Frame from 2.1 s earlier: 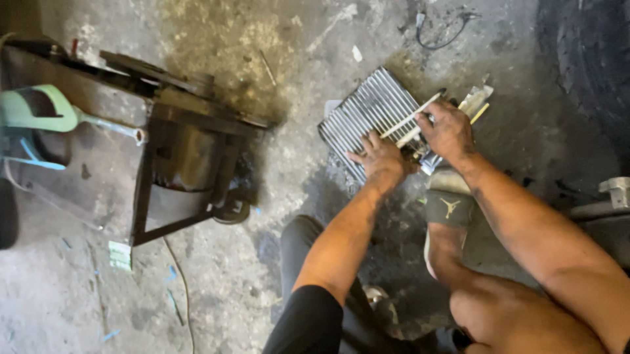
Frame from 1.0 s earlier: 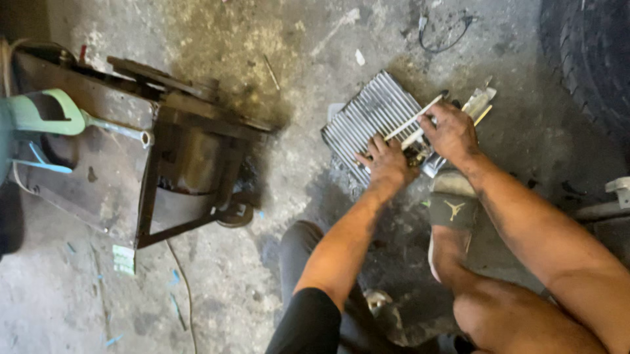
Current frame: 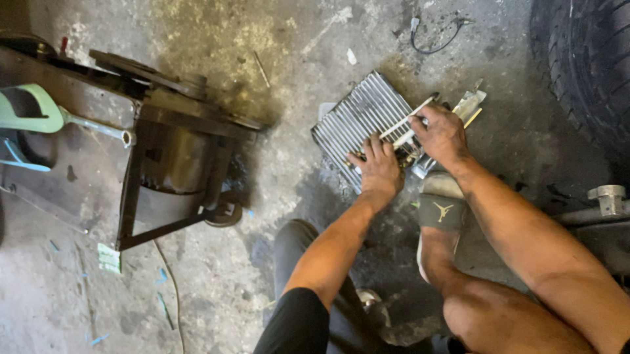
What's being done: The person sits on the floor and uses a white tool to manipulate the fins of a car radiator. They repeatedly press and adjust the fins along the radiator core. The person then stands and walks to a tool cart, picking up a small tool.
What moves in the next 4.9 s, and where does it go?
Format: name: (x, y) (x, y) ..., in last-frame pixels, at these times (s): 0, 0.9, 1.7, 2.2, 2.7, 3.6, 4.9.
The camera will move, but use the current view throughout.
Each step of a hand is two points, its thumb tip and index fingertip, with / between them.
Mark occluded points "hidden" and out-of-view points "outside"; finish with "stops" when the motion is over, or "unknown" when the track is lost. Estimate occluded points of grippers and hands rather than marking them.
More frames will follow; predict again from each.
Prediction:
left hand: (396, 163)/(385, 140) (409, 170)/(406, 150) (409, 166)/(408, 138) (409, 161)/(407, 140) (408, 171)/(407, 145) (406, 163)/(408, 143) (413, 162)/(411, 150)

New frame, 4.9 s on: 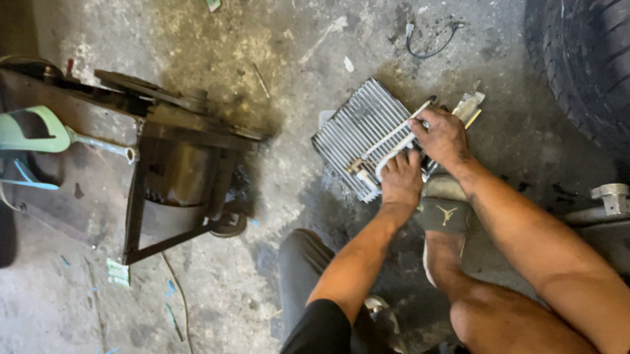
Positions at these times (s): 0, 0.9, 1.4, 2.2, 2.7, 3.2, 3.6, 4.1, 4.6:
small black scrap of insulation: hidden hidden hidden hidden hidden (410, 179) (407, 177) (436, 155) (466, 133)
left hand: (415, 167)/(412, 155) (412, 186)/(399, 162) (405, 178)/(388, 165) (400, 171)/(390, 167) (403, 185)/(391, 165) (399, 186)/(392, 165) (396, 190)/(392, 165) (405, 186)/(392, 164) (411, 184)/(398, 163)
right hand: (404, 118)/(412, 114) (406, 118)/(413, 116) (406, 119)/(413, 116) (407, 116)/(411, 111) (413, 115)/(420, 119) (394, 190)/(412, 162) (391, 181)/(404, 172) (416, 208)/(420, 208) (413, 180)/(418, 175)

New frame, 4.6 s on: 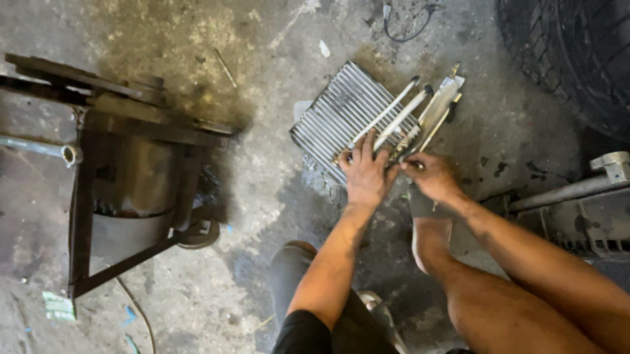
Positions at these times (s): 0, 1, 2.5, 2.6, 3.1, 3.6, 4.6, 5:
small black scrap of insulation: (451, 112) (464, 119) stops
left hand: (401, 168)/(387, 147) (403, 166)/(387, 143) (403, 188)/(395, 193) (398, 174)/(397, 177) (389, 162)/(389, 157) (395, 164)/(387, 145) (399, 155)/(399, 147) (414, 187)/(412, 185)
right hand: (400, 164)/(404, 159) (401, 168)/(398, 164) (393, 165)/(383, 148) (391, 166)/(381, 148) (385, 166)/(376, 145) (389, 171)/(373, 154) (405, 166)/(396, 143) (405, 155)/(403, 144)

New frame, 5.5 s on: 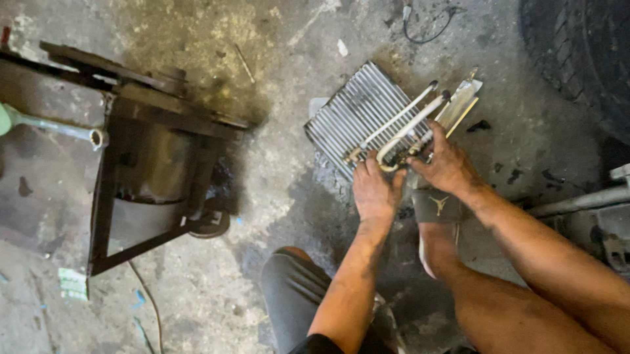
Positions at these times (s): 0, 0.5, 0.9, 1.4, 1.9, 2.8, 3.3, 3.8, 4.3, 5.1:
left hand: (402, 172)/(373, 151) (394, 167)/(380, 139) (391, 172)/(381, 145) (392, 167)/(374, 145) (396, 167)/(378, 145) (391, 162)/(378, 147) (395, 155)/(380, 144) (401, 155)/(384, 142) (399, 156)/(383, 146) (395, 156)/(383, 147)
right hand: (410, 163)/(431, 120) (394, 162)/(417, 126) (397, 164)/(416, 122) (399, 166)/(416, 126) (393, 157)/(417, 128) (394, 153)/(413, 132) (395, 146)/(419, 135) (404, 127)/(414, 132) stops

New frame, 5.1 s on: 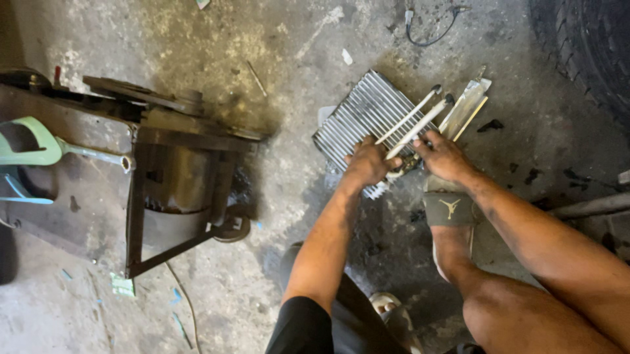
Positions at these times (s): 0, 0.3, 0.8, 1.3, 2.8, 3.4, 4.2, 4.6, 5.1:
left hand: (400, 163)/(389, 153) (403, 161)/(389, 152) (402, 165)/(390, 151) (404, 166)/(391, 152) (398, 164)/(389, 155) (397, 164)/(390, 149) (417, 182)/(409, 164) stops
right hand: (407, 134)/(415, 138) (407, 135)/(415, 139) (407, 135)/(415, 141) (407, 135)/(416, 144) (399, 149)/(410, 130) (398, 147)/(420, 131) (417, 155)/(435, 139) (418, 181)/(413, 154) (417, 168)/(410, 151)

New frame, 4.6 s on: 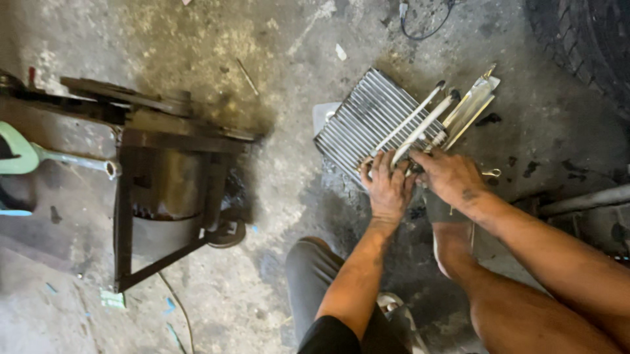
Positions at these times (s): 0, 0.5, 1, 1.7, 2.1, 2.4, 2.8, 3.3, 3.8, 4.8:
small silver wrench: (472, 172) (471, 160) (478, 158) (478, 161) (476, 157) (473, 154) (473, 163) (479, 168) (483, 185) (439, 202)
right hand: (418, 178)/(412, 150) (416, 164)/(409, 148) (418, 172)/(399, 145) (412, 176)/(401, 144) (415, 172)/(404, 149) (418, 170)/(409, 153) (412, 167)/(404, 151) (407, 181)/(400, 147) (425, 185)/(416, 151) (402, 168)/(403, 156)

